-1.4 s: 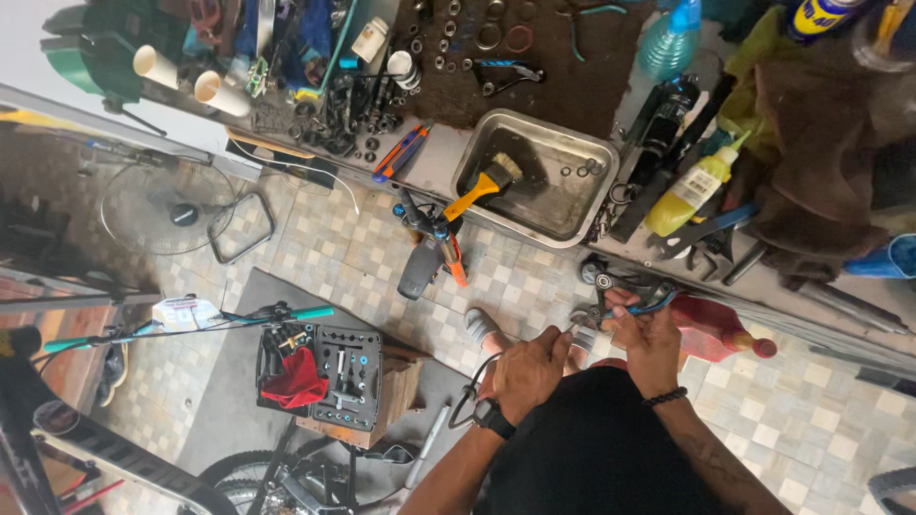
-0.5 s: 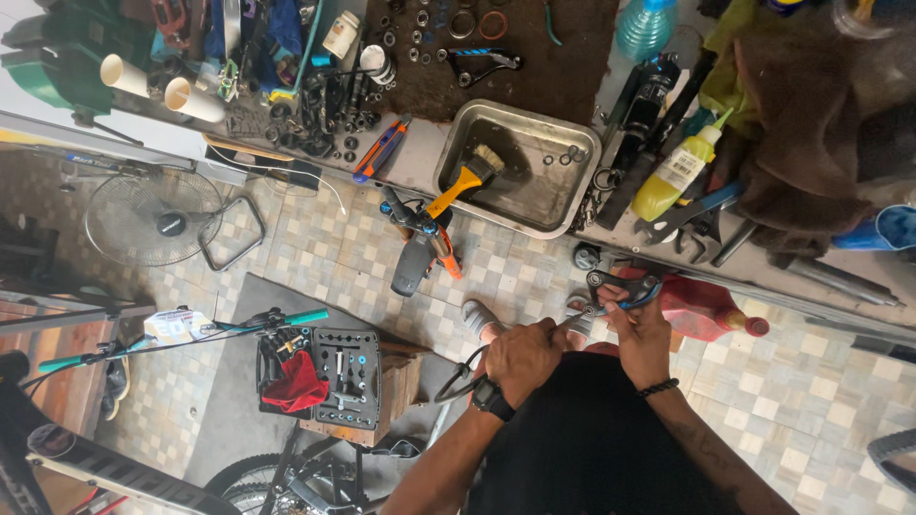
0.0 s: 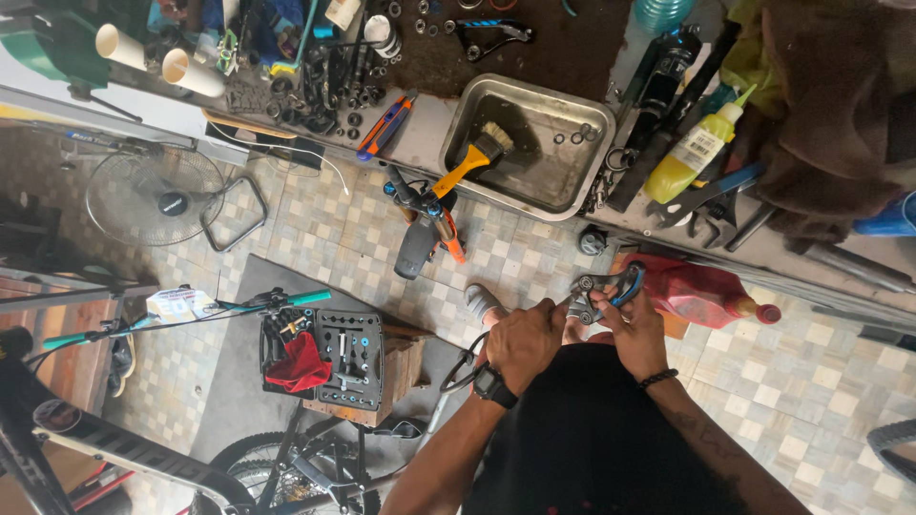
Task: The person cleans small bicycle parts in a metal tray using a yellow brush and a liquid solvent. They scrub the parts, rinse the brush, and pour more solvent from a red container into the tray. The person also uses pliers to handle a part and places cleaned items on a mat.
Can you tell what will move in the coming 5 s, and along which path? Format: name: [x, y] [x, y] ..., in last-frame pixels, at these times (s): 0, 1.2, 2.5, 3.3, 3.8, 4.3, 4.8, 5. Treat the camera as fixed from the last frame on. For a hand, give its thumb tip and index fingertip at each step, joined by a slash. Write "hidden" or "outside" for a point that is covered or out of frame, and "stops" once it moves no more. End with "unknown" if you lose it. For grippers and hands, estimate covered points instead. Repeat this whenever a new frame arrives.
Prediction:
black and blue suspension link: [613, 285] [646, 296] [630, 308] [601, 47] [623, 8] [617, 31] [606, 16] [599, 18]
black and blue suspension link: [490, 31] [490, 31] [490, 31] outside outside outside outside outside
metal air blow gun with hose: [577, 300] [579, 282] [606, 241] stops
left hand: [562, 307]/[550, 315] [579, 301]/[565, 292] [603, 331]/[587, 326] [493, 21]/outside outside outside outside outside
right hand: [601, 299]/[609, 288] [633, 307]/[648, 289] [625, 320]/[626, 303] [588, 25]/[602, 20] outside [608, 2]/outside [629, 3]/outside [593, 18]/[614, 3]

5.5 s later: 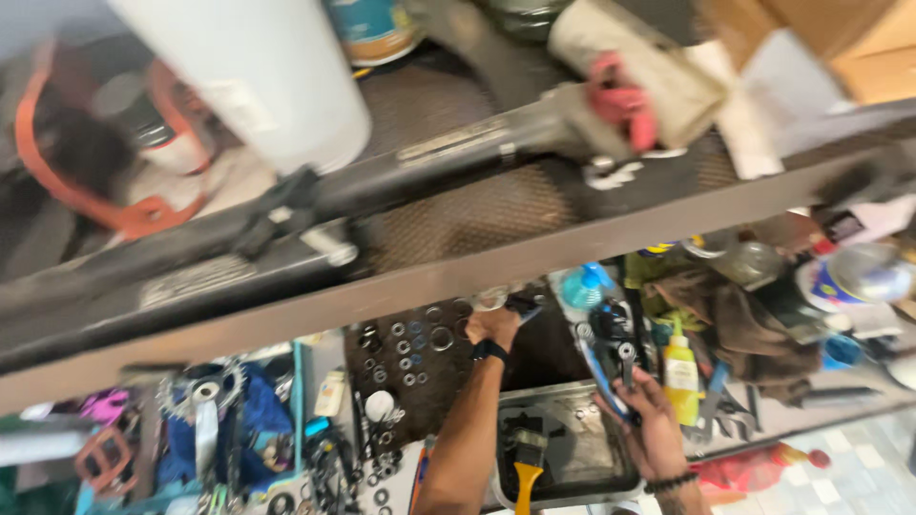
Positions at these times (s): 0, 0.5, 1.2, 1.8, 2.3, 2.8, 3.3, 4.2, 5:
black and blue suspension link: [607, 379] [610, 388] [515, 310] stops
black and blue suspension link: [521, 306] [509, 284] [455, 356] [539, 373] [498, 309] [489, 315] stops
teal-handled pliers: hidden [517, 270] [460, 345] [552, 352] [644, 390] [757, 445] [895, 404] [839, 388] hidden
left hand: [512, 310]/[500, 314] [505, 284]/[484, 291] [450, 359]/[441, 365] [543, 369]/[519, 376] [494, 303]/[491, 313] [516, 306]/[495, 321] [528, 444]/[531, 457] outside outside
right hand: [626, 390]/[629, 373] [646, 390]/[637, 380] [528, 310]/[539, 302] [575, 331]/[558, 325] [682, 383]/[674, 383] [807, 465]/[793, 456] [879, 420]/[875, 413] [847, 384]/[858, 384] [717, 441]/[719, 440]

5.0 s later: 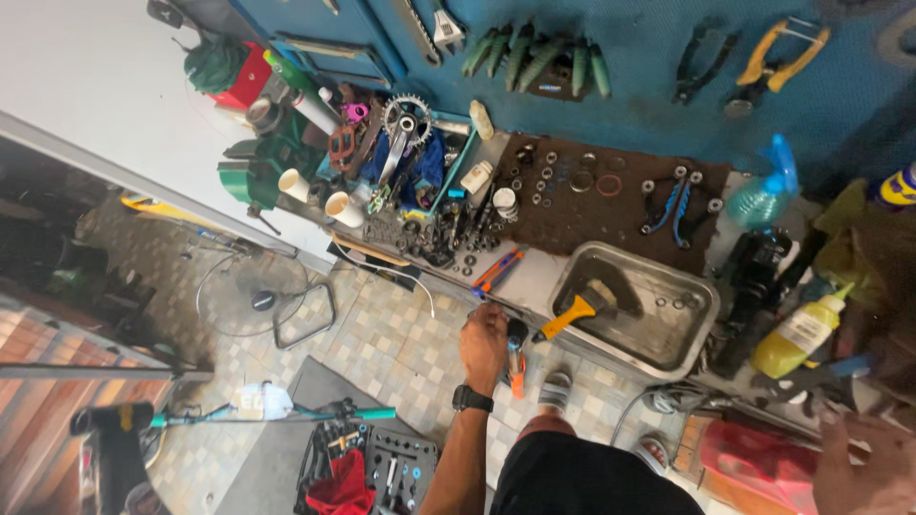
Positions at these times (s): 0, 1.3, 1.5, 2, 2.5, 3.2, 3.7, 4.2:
orange and blue utility knife: [498, 272] [498, 272] [498, 272] [498, 272] [498, 272] [498, 272] [498, 272] [539, 231]
black bicycle component: [437, 243] [453, 194] [550, 237] [696, 392] [598, 289] [449, 228] [416, 234] [416, 234]
left hand: [502, 315]/[498, 310] [458, 199]/[451, 202] [541, 252]/[541, 244] [654, 340]/[669, 326] [552, 295]/[551, 292] [453, 229]/[445, 228] [458, 227]/[447, 224] [526, 240]/[522, 221]
right hand: [835, 430]/[838, 433] [701, 357]/[710, 356] [652, 350]/[677, 331] [692, 398]/[716, 381] [619, 313]/[638, 283] [727, 369]/[741, 370] unknown

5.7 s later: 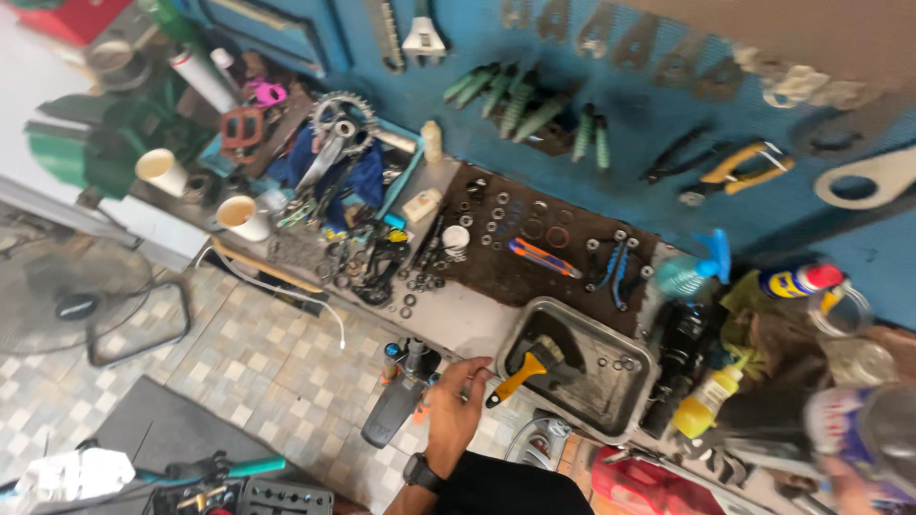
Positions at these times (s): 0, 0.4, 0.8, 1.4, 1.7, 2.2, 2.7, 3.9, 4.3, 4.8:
yellow-handled brush: [525, 370] [525, 370] [525, 370] [524, 370] [539, 354] [540, 333] [538, 353] [557, 358] [549, 360] [539, 349]
plastic bottle with square funnel: hidden [554, 337] [510, 308] [498, 295] stops
small metal bearing ring: hidden hidden hidden hidden hidden hidden [622, 353] [599, 353] [590, 353] [590, 356]
left hand: [482, 372]/[485, 358] [441, 382]/[443, 369] [442, 403]/[447, 392] [524, 398]/[504, 375] [542, 370]/[530, 357] [576, 336]/[569, 334] [578, 352]/[565, 343] [594, 365]/[596, 351] [587, 364]/[588, 349] [579, 353]/[578, 339]

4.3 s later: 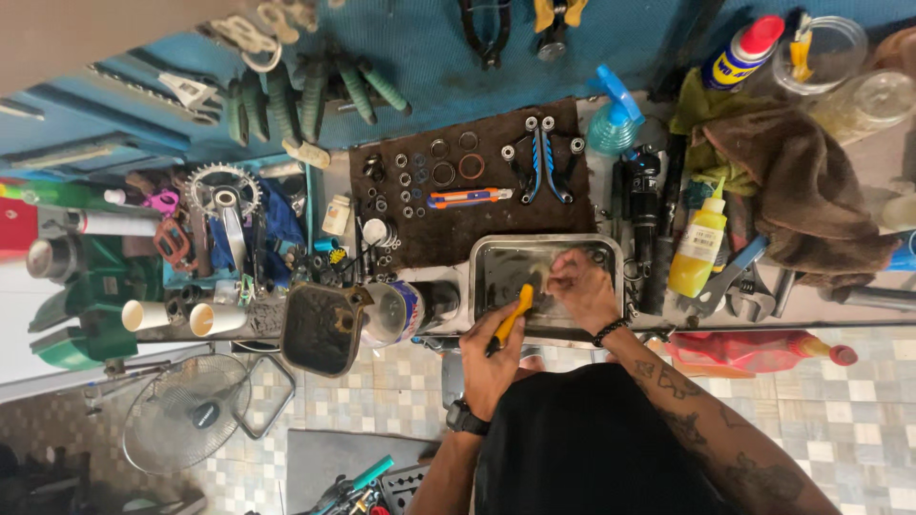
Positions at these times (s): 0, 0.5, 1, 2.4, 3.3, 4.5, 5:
yellow-handled brush: [520, 305] [495, 304] [492, 314] [492, 309] [485, 318] [497, 313] [485, 326]
left hand: [517, 320]/[512, 304] [507, 312]/[500, 298] [506, 322]/[500, 309] [505, 324]/[501, 308] [503, 331]/[499, 311] [511, 327]/[505, 310] [507, 332]/[499, 317]

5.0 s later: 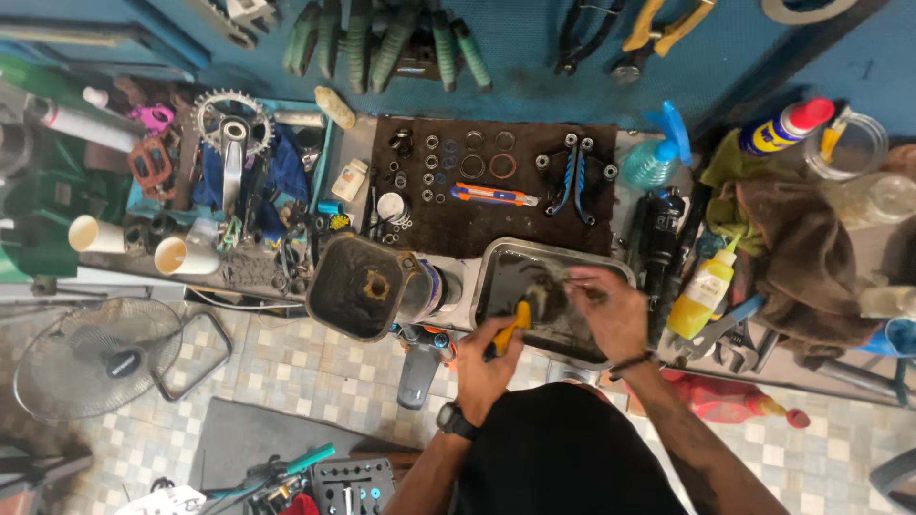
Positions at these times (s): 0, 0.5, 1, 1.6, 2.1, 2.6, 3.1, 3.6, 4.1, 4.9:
yellow-handled brush: [520, 316] [496, 318] [483, 333] [521, 293] [521, 302] [520, 307] [532, 301] [539, 304] [523, 304] [551, 306]
small metal bearing ring: [570, 282] [582, 292] [545, 134] hidden hidden hidden hidden hidden hidden hidden
small metal bearing ring: hidden hidden [577, 275] hidden hidden [591, 287] [566, 287] [571, 283] [565, 296] [575, 291]
left hand: [518, 330]/[513, 313] [497, 336]/[490, 319] [484, 343]/[478, 330] [528, 296]/[516, 290] [525, 302]/[516, 307] [524, 310]/[514, 309] [533, 316]/[528, 300] [531, 318]/[529, 299] [523, 314]/[519, 299] [536, 324]/[535, 303]
right hand: [570, 286]/[572, 269] [584, 301]/[582, 295] [539, 129]/[544, 125] [605, 291]/[602, 278] [611, 294]/[606, 280] [596, 295]/[592, 284] [569, 290]/[574, 276] [566, 291]/[574, 281] [569, 293]/[569, 283] [570, 303]/[568, 276]

